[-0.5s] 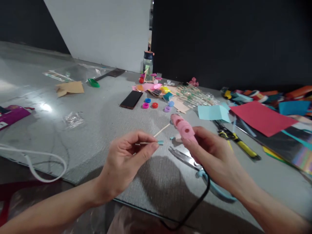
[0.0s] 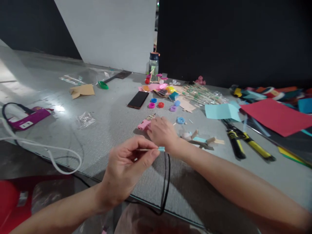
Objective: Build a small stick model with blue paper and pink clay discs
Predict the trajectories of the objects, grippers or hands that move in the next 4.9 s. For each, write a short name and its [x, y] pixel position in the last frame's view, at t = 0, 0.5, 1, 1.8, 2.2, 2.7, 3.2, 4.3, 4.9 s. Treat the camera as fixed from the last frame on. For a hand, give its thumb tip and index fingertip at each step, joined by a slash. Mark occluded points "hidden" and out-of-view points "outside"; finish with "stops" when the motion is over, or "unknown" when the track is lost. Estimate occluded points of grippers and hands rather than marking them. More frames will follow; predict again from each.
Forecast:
short wooden stick with blue paper tip: [151, 150] [155, 149] [174, 152] [178, 149] [181, 151] [183, 153] [183, 152] [184, 151] [190, 144]
left hand: [157, 151]/[158, 153] [161, 150]/[162, 152] [177, 154]/[178, 158] [184, 148]/[181, 155] [188, 151]/[184, 159] [189, 153]/[185, 161] [188, 152]/[184, 160] [189, 152]/[187, 160] [187, 148]/[189, 141]
right hand: [149, 128]/[152, 129] [163, 144]/[159, 145] [181, 155]/[183, 153] [189, 155]/[193, 148] [190, 154]/[195, 156] [190, 160]/[194, 155] [192, 156]/[196, 154] [192, 156]/[196, 156] [198, 147]/[203, 151]

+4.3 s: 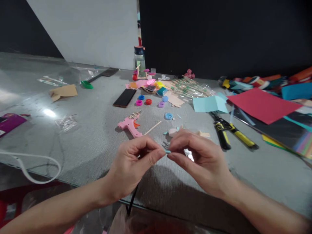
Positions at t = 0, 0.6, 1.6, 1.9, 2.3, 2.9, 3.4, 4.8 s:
short wooden stick with blue paper tip: [160, 151] [164, 143] [167, 136] [164, 137] [162, 139] [156, 134] [149, 131] [153, 130]
left hand: [165, 151]/[162, 160] [162, 147]/[162, 140] [167, 132]/[164, 137] [163, 131]/[160, 136] [161, 132]/[159, 140] [153, 126]/[151, 133] [145, 122]/[145, 131] [154, 127]/[151, 131]
right hand: [168, 155]/[171, 155] [172, 146]/[178, 150] [191, 145]/[198, 155] [174, 146]/[180, 146] [168, 143]/[168, 145] [185, 130]/[186, 135] [169, 111]/[171, 114] [181, 126]/[179, 127]

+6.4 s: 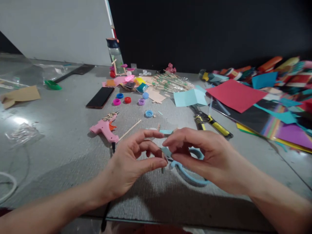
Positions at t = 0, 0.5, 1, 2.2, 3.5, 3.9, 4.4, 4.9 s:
short wooden stick with blue paper tip: [162, 161] [158, 157] [158, 156] [155, 155] [156, 153] [156, 154] [155, 155] [154, 152]
small light blue paper strip: [166, 151] [162, 152] [160, 151] [160, 157] [157, 150] [157, 153] [156, 154] [155, 149]
left hand: [170, 160]/[164, 139] [163, 158]/[158, 157] [163, 159]/[158, 158] [160, 153]/[158, 153] [159, 153]/[158, 155] [159, 156]/[158, 153] [159, 159]/[157, 156] [160, 155]/[158, 156]
right hand: [173, 154]/[165, 152] [166, 155]/[162, 156] [162, 155]/[163, 163] [159, 156]/[161, 154] [159, 153]/[159, 157] [159, 152]/[156, 155] [158, 153]/[157, 156] [156, 148]/[159, 152]

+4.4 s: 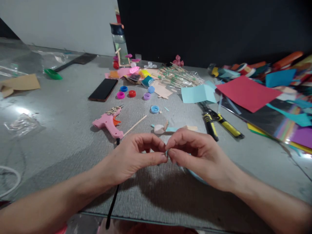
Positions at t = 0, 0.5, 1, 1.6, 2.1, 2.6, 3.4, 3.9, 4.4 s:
short wooden stick with blue paper tip: [165, 155] [165, 152] [162, 157] [162, 148] [164, 148] [163, 147] [173, 144] stops
small light blue paper strip: [167, 153] [166, 148] [163, 147] [162, 146] [164, 147] [163, 145] [174, 142] [174, 143] [173, 144]
left hand: [170, 159]/[168, 156] [171, 155]/[168, 156] [168, 152]/[166, 153] [166, 151]/[166, 150] [168, 152]/[165, 151] [167, 151]/[163, 151] [172, 147]/[174, 149] stops
right hand: [169, 152]/[169, 156] [167, 147]/[170, 152] [165, 148]/[164, 150] [164, 147]/[163, 150] [167, 148]/[169, 153] [164, 145]/[168, 155] [175, 143]/[179, 152] [175, 143]/[180, 151] [175, 146]/[178, 151]

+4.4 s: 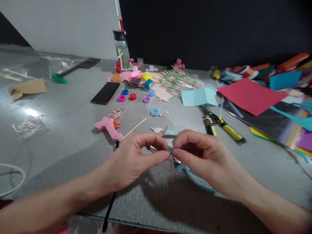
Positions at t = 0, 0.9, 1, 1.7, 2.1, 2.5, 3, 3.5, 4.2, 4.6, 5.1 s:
short wooden stick with blue paper tip: [170, 150] [171, 152] [171, 151] [171, 154] [170, 154] [172, 154] [171, 154] [170, 157] [167, 153] stops
small light blue paper strip: [170, 149] [172, 150] [171, 149] [172, 153] [171, 152] [173, 151] [173, 152] [173, 157] [177, 152] [175, 155] [175, 155]
left hand: [171, 153]/[169, 153] [170, 154]/[170, 155] [169, 154]/[170, 157] [170, 156]/[169, 158] [171, 156]/[168, 156] [170, 156]/[169, 158] [170, 158]/[171, 163] [169, 156]/[170, 160] [173, 160]/[174, 153] [172, 156]/[174, 156] [172, 159]/[174, 155]
right hand: [171, 150]/[175, 156] [172, 151]/[178, 160] [173, 152]/[180, 161] [172, 155]/[174, 157] [181, 161]/[175, 164] [180, 157]/[176, 161] [177, 156]/[177, 163] [176, 157]/[176, 161] [179, 154]/[180, 159] [177, 157]/[181, 163] [177, 157]/[180, 164]

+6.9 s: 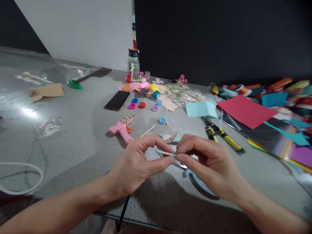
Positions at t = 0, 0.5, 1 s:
pink hot glue gun: [120, 129] [120, 129] [115, 133]
short wooden stick with blue paper tip: [167, 153] [139, 129] [72, 114]
small light blue paper strip: [175, 155] [150, 130] [86, 112]
left hand: [174, 159]/[171, 156] [147, 130]/[145, 131] [83, 111]/[81, 110]
right hand: [175, 153]/[178, 160] [160, 109]/[163, 119] [108, 141]/[114, 138]

